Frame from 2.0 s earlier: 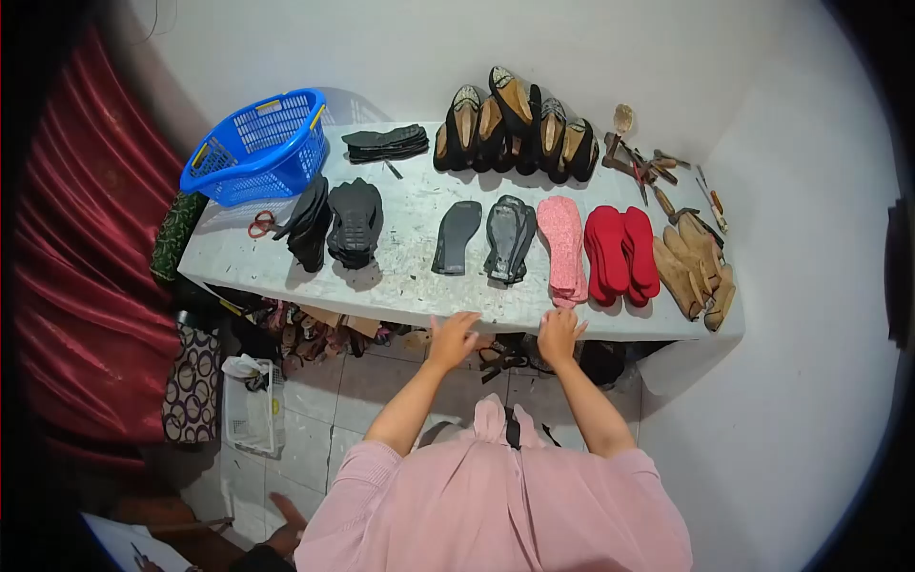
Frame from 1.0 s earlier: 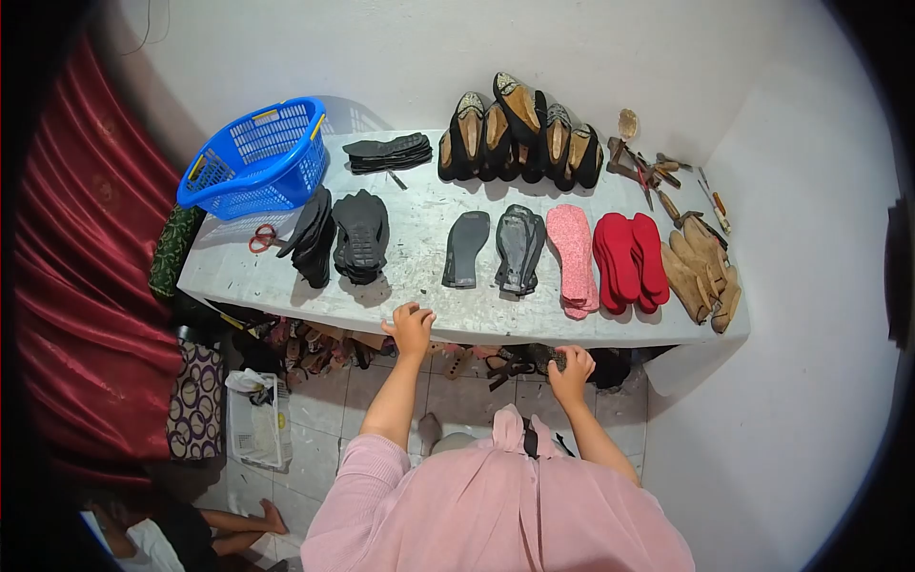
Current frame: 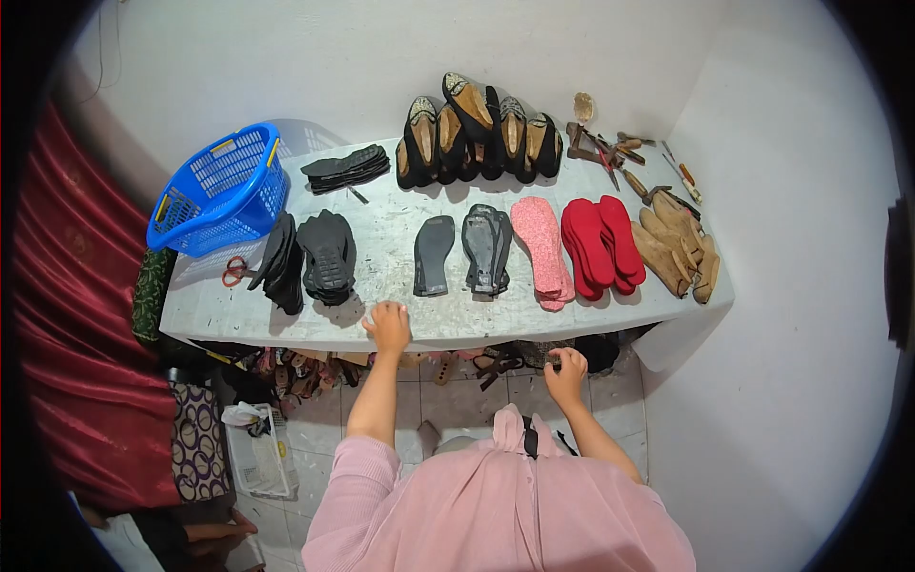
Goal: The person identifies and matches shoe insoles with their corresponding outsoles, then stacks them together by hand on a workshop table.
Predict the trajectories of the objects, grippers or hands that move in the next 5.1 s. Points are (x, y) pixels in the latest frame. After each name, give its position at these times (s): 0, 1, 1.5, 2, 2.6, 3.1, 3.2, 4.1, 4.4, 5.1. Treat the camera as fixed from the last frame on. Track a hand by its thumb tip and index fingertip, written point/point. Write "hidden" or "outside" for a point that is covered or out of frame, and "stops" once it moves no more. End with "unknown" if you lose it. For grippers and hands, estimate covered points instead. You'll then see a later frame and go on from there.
red insole: (586, 242) (586, 242) (583, 233) (514, 233) (500, 235) (483, 227) (469, 216) (403, 221) stops
black outsole: (433, 255) (433, 255) (433, 255) (434, 253) (438, 256) (434, 242) (419, 224) (376, 197) (372, 207) (384, 221)
left hand: (403, 309)/(399, 308) (456, 358)/(446, 345) (400, 296)/(391, 278) (425, 262)/(415, 247) (443, 257)/(416, 232) (431, 227)/(432, 216) (412, 208)/(417, 195) (347, 190)/(380, 170) (340, 194)/(380, 171) (352, 189)/(383, 167)
right hand: (548, 367)/(553, 355) (585, 282)/(595, 264) (586, 252)/(604, 228) (534, 251)/(522, 233) (504, 260)/(500, 235) (478, 254)/(486, 220) (462, 249)/(471, 212) (417, 255)/(412, 224) stops

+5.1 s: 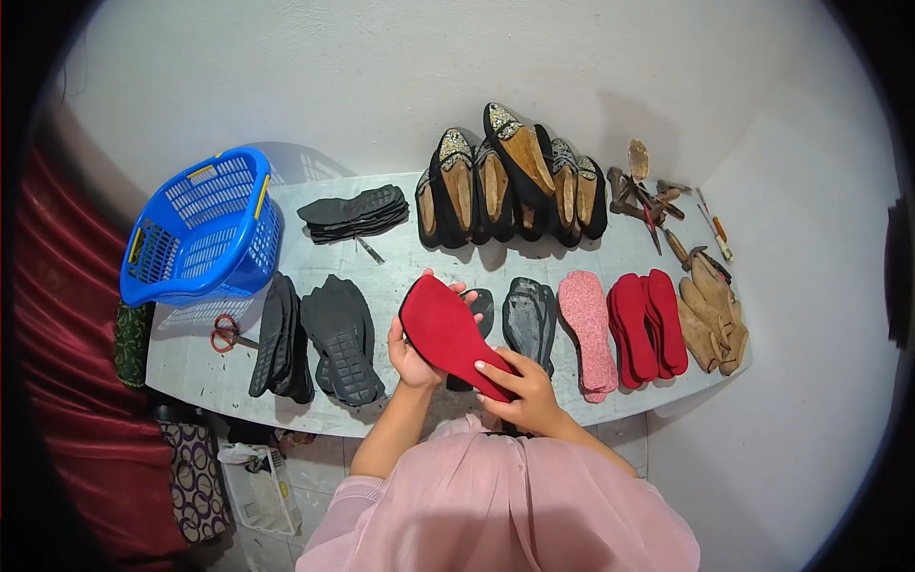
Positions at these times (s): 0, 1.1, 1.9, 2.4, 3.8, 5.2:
red insole: (453, 337) (450, 338) (447, 341) (469, 348) (454, 361) (455, 344)
black outsole: (426, 332) (406, 312) hidden hidden (449, 354) (409, 323)
left hand: (393, 316)/(431, 273) (429, 340)/(430, 273) (412, 340)/(417, 269) (424, 306)/(437, 303) (402, 341)/(427, 338) (368, 301)/(417, 275)
right hand: (485, 398)/(479, 365) (485, 399)/(474, 363) (490, 378)/(482, 377) (507, 378)/(508, 377) (480, 395)/(466, 378) (485, 397)/(479, 334)

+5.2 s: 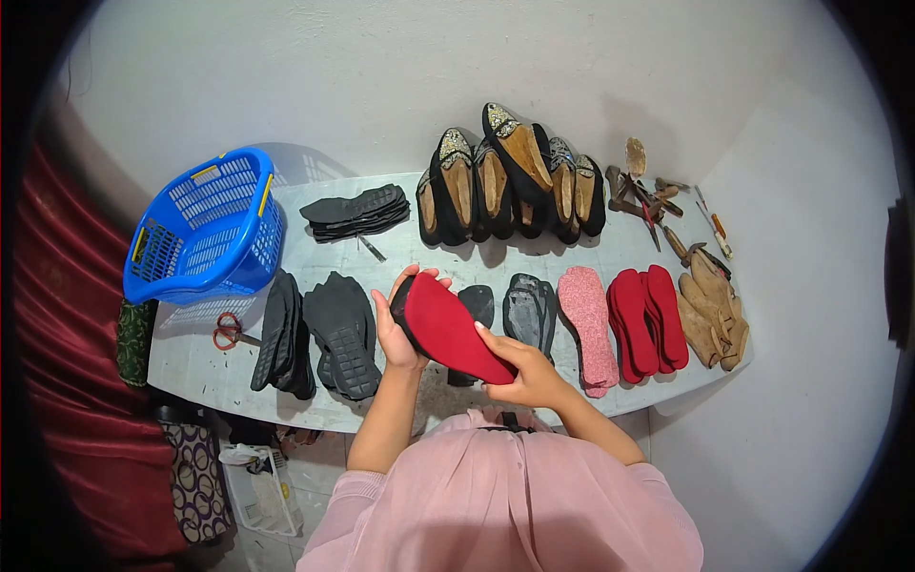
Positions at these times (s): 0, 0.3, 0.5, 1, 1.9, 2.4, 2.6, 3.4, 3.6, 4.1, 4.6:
red insole: (455, 333) (448, 335) (450, 335) (452, 337) (443, 338) (466, 342) (459, 362) hidden hidden hidden (505, 383)
black outsole: (409, 312) (413, 314) hidden hidden hidden (466, 336) (459, 345) (462, 358) (466, 356) (464, 360) (497, 369)
left hand: (369, 291)/(418, 266) (365, 299)/(421, 267) (369, 309)/(425, 270) (427, 308)/(426, 273) (386, 299)/(391, 266) (418, 338)/(420, 323) (406, 346)/(416, 339) (447, 316)/(442, 316) (447, 308)/(439, 330) (448, 310)/(440, 335) (487, 388)/(499, 360)
right hand: (485, 386)/(478, 322) (476, 389)/(475, 325) (479, 387)/(478, 325) (486, 387)/(477, 326) (505, 372)/(480, 373) (516, 361)/(508, 346) (506, 379)/(503, 346) (498, 331)/(504, 349) (499, 326)/(507, 345) (492, 338)/(508, 352) (505, 349)/(516, 374)

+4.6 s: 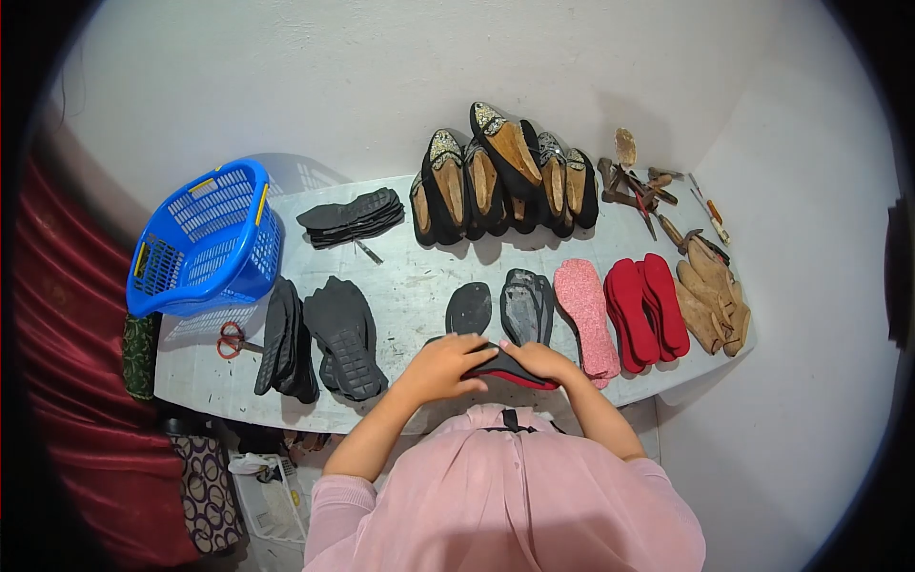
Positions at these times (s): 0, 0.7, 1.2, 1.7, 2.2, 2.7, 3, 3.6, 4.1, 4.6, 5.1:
red insole: (503, 376) (485, 379) (477, 381) (471, 383) (475, 384) (474, 383) (465, 381) (430, 380) (422, 371) stops
red insole: (629, 310) (629, 310) (629, 310) (629, 310) (629, 310) (630, 307) (641, 301) (621, 301) (631, 322) (655, 335) (659, 341)
left hand: (485, 381)/(495, 353) (460, 375)/(462, 359) (426, 356)/(426, 351) (429, 342)/(428, 335) (441, 354)/(439, 344) (447, 362)/(439, 349) (446, 361)/(419, 359) (402, 351)/(385, 339) (483, 336)/(454, 319) (485, 334)/(459, 313) (477, 304)/(479, 294)
right hand: (502, 343)/(515, 368) (519, 398)/(525, 388) (517, 398)/(517, 384) (537, 391)/(534, 374) (638, 346)/(650, 320) (632, 343)/(651, 316) (651, 329)/(652, 313) (638, 339)/(637, 316) (643, 374)/(657, 335) (666, 397)/(682, 365) (667, 406)/(682, 373)

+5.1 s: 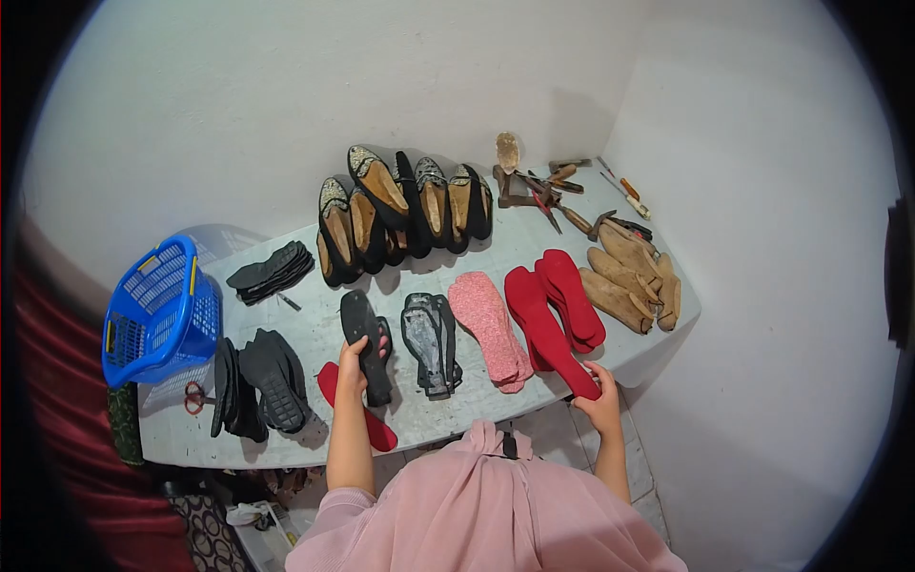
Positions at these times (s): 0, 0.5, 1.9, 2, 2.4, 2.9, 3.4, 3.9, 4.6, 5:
red insole: (553, 337) (488, 344) (374, 383) (373, 385) (367, 388) (367, 397) (366, 412) (374, 417) (392, 409) (434, 416)
black outsole: (365, 345) (390, 345) hidden hidden hidden hidden hidden hidden (388, 403) (423, 404)
left hand: (365, 334)/(369, 325) (349, 336)/(391, 316) (323, 377)/(345, 337) (326, 379)/(342, 338) (332, 377)/(341, 346) (330, 382)/(346, 355) (328, 397)/(347, 372) (316, 402)/(320, 391) (361, 430)/(364, 403) (402, 423)/(408, 409)
right hand: (574, 401)/(586, 365) (525, 405)/(523, 360) (436, 437)/(413, 403) (433, 437)/(410, 404) (430, 437)/(405, 403) (405, 424)/(397, 394) (404, 437)/(406, 429) (412, 432)/(417, 420) (427, 406)/(419, 392) (476, 412)/(455, 393)

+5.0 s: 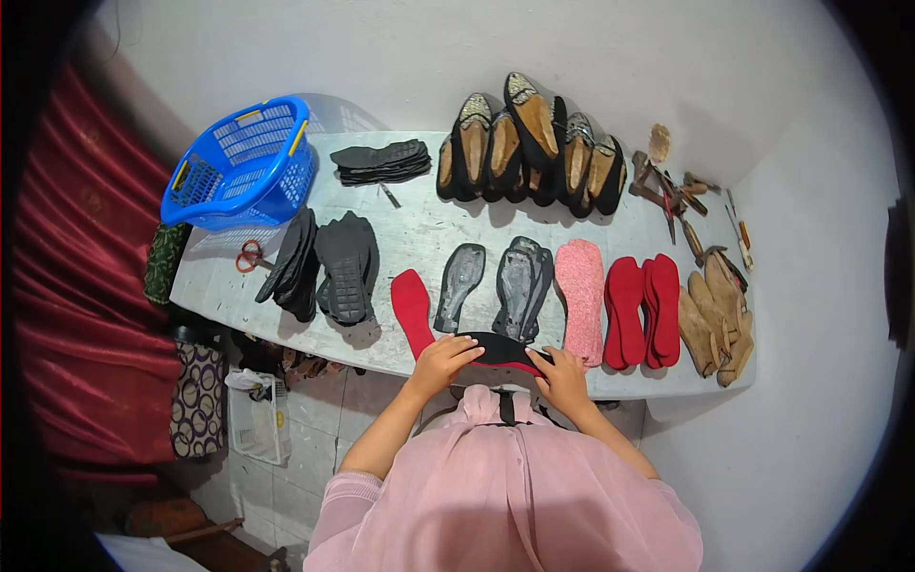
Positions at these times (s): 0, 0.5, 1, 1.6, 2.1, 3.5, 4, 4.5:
red insole: (500, 366) (524, 341) hidden hidden hidden (555, 288) (586, 294) (502, 320)
black outsole: (497, 350) (526, 324) (541, 331) (555, 332) (553, 336) (557, 280) (589, 263) hidden
glossy grey-black outsole: (520, 290) (520, 290) (520, 290) (520, 290) (520, 290) (520, 290) (524, 318) (530, 281)
left hand: (467, 361)/(481, 349) (493, 332)/(507, 322) (519, 343)/(519, 333) (555, 326)/(560, 301) (555, 325)/(563, 300) (535, 284)/(539, 265) (502, 342)/(516, 322) (452, 282)/(476, 261)
right hand: (540, 379)/(531, 352) (560, 349)/(553, 324) (568, 348)/(570, 329) (568, 323)/(581, 305) (558, 334)/(571, 310) (588, 311)/(587, 293) (605, 327)/(611, 310) (519, 338)/(511, 326)

